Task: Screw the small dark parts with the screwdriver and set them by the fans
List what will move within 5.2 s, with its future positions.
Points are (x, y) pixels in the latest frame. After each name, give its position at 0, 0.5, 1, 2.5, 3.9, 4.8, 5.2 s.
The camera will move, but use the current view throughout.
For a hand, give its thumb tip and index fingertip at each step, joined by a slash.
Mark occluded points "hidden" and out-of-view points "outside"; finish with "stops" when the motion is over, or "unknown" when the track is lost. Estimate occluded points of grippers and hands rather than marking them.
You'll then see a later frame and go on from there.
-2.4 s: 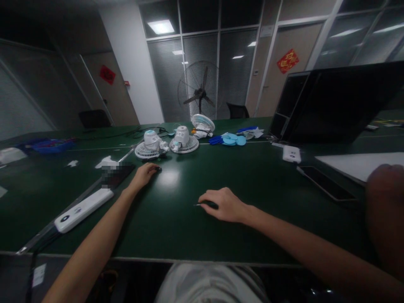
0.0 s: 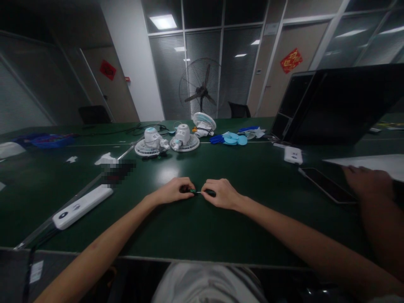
small black plastic part: (190, 191) (190, 190) (188, 186) (156, 167) (189, 189) (190, 190) (187, 185)
left hand: (193, 196)/(195, 192) (194, 196)/(195, 192) (189, 188)/(191, 185) (157, 165)/(157, 165) (194, 195)/(196, 191) (193, 195)/(198, 192) (185, 186)/(189, 184)

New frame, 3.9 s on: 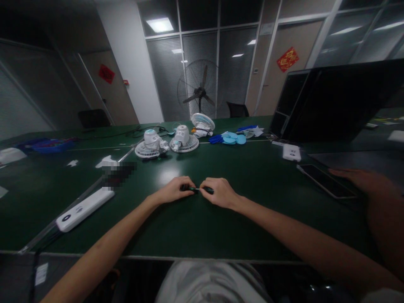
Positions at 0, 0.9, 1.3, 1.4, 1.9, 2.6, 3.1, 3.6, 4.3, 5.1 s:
small black plastic part: (189, 189) (190, 190) (187, 185) (179, 177) (158, 170) (158, 170) (158, 170) (158, 170) (189, 186) (193, 188)
tiny green insert: hidden hidden (181, 197) (181, 197) (181, 197) (181, 188) hidden hidden hidden hidden
left hand: (195, 194)/(196, 191) (193, 195)/(198, 191) (185, 186)/(190, 184) (177, 178)/(181, 176) (179, 191)/(181, 185) (180, 187)/(180, 187) (158, 167)/(156, 165) (160, 167)/(159, 166) (189, 188)/(191, 183) (199, 196)/(201, 189)

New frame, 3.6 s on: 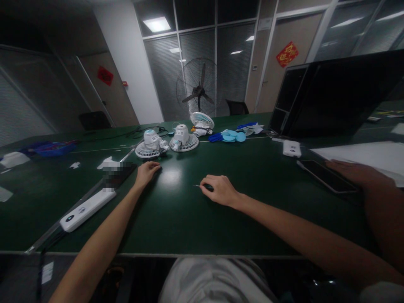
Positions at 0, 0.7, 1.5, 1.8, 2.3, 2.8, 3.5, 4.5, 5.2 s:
small black plastic part: (158, 169) (189, 184) (192, 187) (191, 187) (192, 187) (172, 173) (161, 170) stops
left hand: (160, 167)/(159, 166) (189, 186)/(191, 181) (199, 194)/(201, 188) (197, 194)/(202, 184) (199, 194)/(204, 182) (172, 174)/(175, 171) (185, 192)/(183, 189) (158, 167)/(156, 166) (162, 167)/(161, 164)

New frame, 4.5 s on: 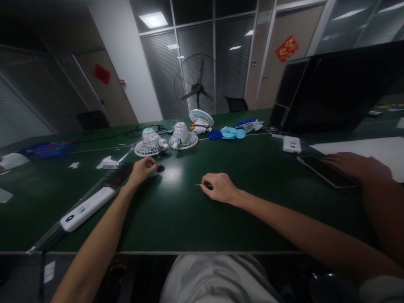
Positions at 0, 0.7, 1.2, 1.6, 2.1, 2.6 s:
small black plastic part: (160, 168) (160, 167) (157, 167) (155, 166) (165, 167) (189, 185)
left hand: (157, 165)/(155, 164) (161, 165)/(160, 163) (158, 167)/(157, 165) (153, 167)/(155, 167) (164, 168)/(166, 168) (191, 188)/(193, 186)

